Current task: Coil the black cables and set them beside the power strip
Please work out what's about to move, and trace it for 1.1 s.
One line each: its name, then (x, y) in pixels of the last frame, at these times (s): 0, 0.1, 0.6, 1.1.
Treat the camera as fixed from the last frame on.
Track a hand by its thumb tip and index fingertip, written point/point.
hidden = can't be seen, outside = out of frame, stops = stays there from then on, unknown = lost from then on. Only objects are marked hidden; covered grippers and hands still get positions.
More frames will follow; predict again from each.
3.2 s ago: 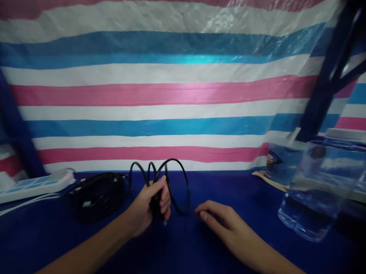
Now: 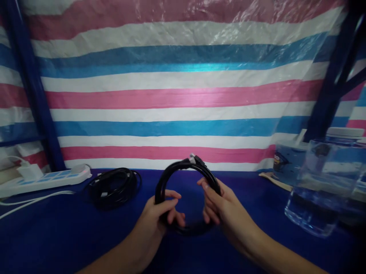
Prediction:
single black cable with plugs: (188, 195) (191, 204) (191, 183) (183, 187)
left hand: (177, 196)/(178, 194) (179, 196)/(179, 198) (185, 170)/(179, 179) (173, 174)/(166, 190)
right hand: (200, 183)/(197, 187) (201, 185)/(197, 188) (195, 170)/(199, 172) (187, 181)/(197, 199)

